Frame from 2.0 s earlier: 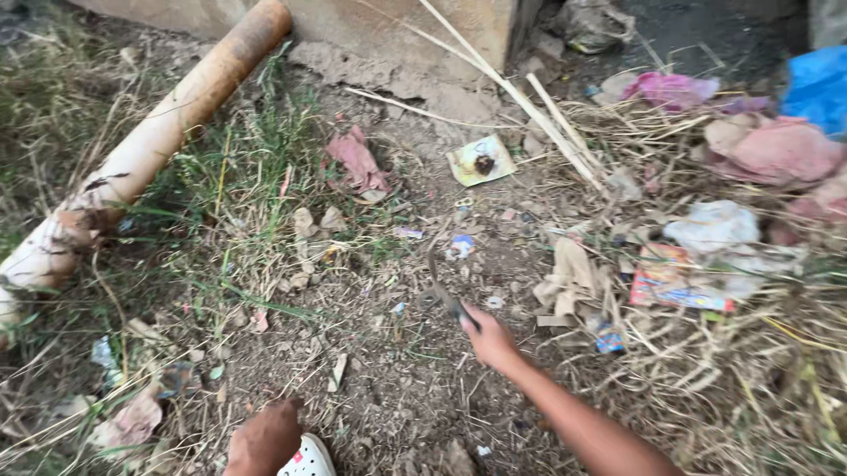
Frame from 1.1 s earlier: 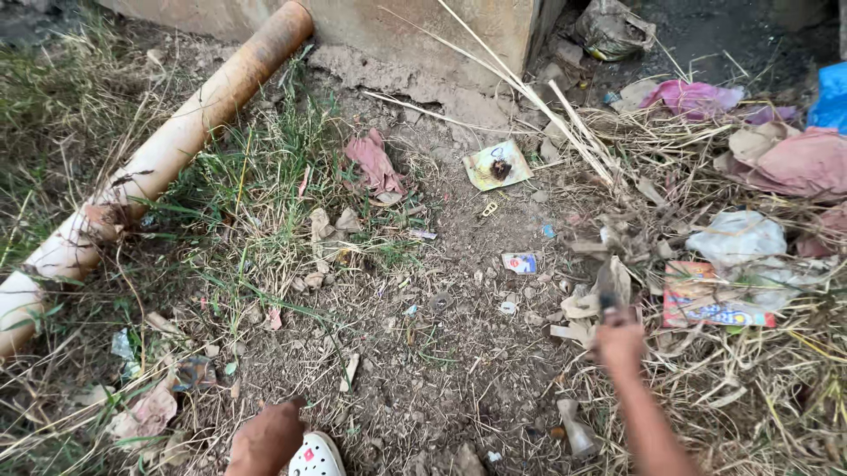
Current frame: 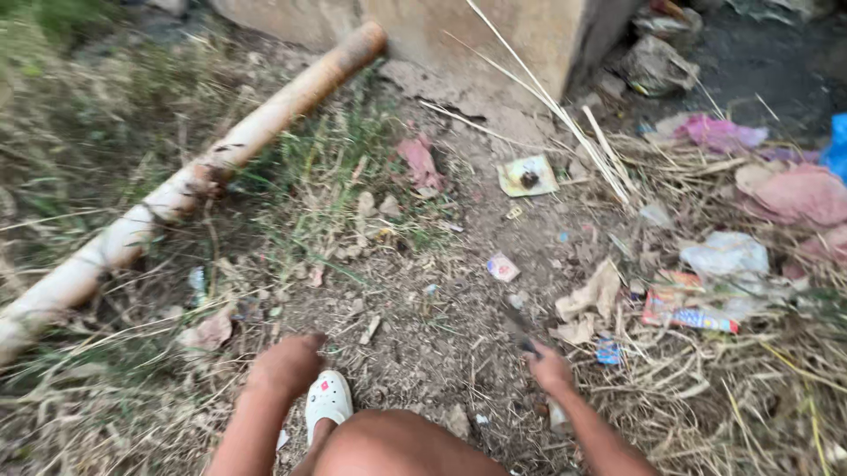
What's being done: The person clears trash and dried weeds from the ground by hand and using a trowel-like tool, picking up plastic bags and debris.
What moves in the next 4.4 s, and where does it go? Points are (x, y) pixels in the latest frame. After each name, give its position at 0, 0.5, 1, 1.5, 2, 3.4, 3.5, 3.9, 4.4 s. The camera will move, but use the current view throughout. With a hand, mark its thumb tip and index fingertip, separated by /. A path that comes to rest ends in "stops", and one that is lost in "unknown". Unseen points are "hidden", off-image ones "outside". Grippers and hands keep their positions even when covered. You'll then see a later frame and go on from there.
machete with black handle: (519, 333) (569, 281) (322, 307) (186, 402) (206, 370) (301, 472) (299, 422) (281, 447) (275, 428)
left hand: (320, 360)/(321, 345) (313, 342)/(322, 318) outside/(169, 452) outside outside outside outside outside outside
right hand: (533, 344)/(536, 335) (570, 284)/(568, 287) (341, 319)/(339, 325) (213, 419)/(221, 414) (266, 386)/(280, 375) (335, 473)/(320, 459) (340, 442)/(340, 427) outside/(320, 465) (302, 471)/(294, 441)

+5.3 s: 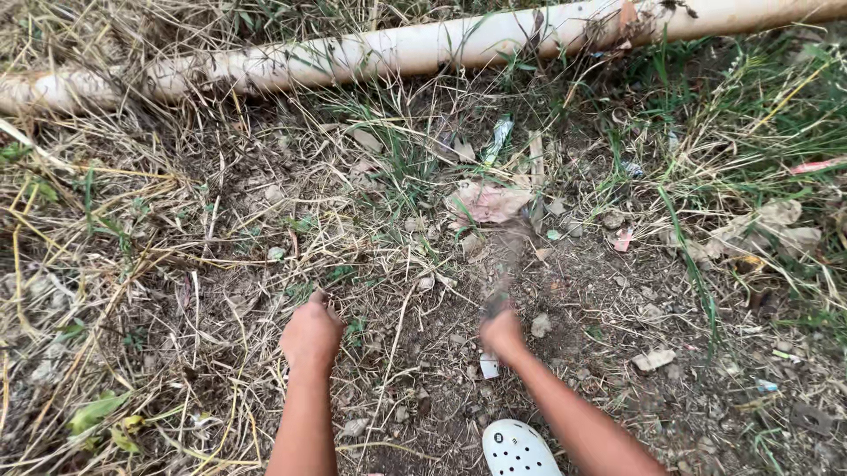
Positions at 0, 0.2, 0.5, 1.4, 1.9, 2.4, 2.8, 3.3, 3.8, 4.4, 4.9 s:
machete with black handle: (500, 280) (471, 290) (542, 255) (468, 280) (411, 316) (440, 301) (502, 260) (511, 254) (553, 275) (399, 302) (602, 246)
crumpled pale pink plastic bag: (488, 202) (488, 202) (488, 202) (488, 202) (488, 202) (488, 202) (488, 202) (488, 202) (488, 202) (408, 236) (443, 268)
left hand: (326, 309)/(320, 294) (325, 311)/(316, 294) (325, 305)/(320, 293) (297, 318)/(290, 310) (286, 331)/(290, 331) (278, 332)/(283, 324) (287, 324)/(291, 318) (301, 315)/(308, 309) (319, 303)/(322, 305) (328, 299)/(331, 296) (328, 294)/(335, 287)
right hand: (483, 336)/(491, 322) (493, 342)/(491, 323) (487, 304)/(491, 298) (487, 335)/(487, 315) (454, 367)/(457, 358) (459, 343)/(467, 337) (459, 315)/(468, 303) (461, 315)/(473, 315) (550, 328)/(551, 324) (437, 352)/(442, 341) (545, 287)/(548, 290)

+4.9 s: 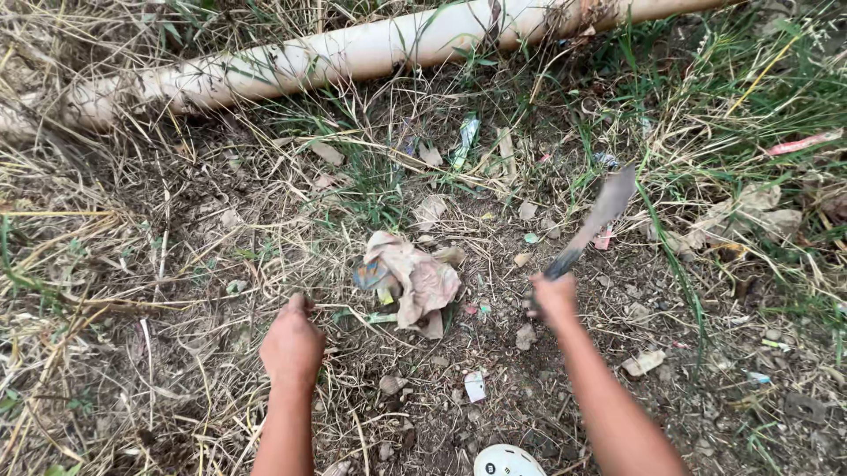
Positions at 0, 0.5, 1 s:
machete with black handle: (582, 238) (556, 221) (479, 315)
crumpled pale pink plastic bag: (416, 279) (416, 279) (359, 369)
left hand: (300, 318)/(306, 308) (324, 311)/(326, 298) (322, 305)/(324, 294)
right hand: (528, 285)/(531, 287) (499, 283)/(505, 279) (519, 371)/(517, 360)

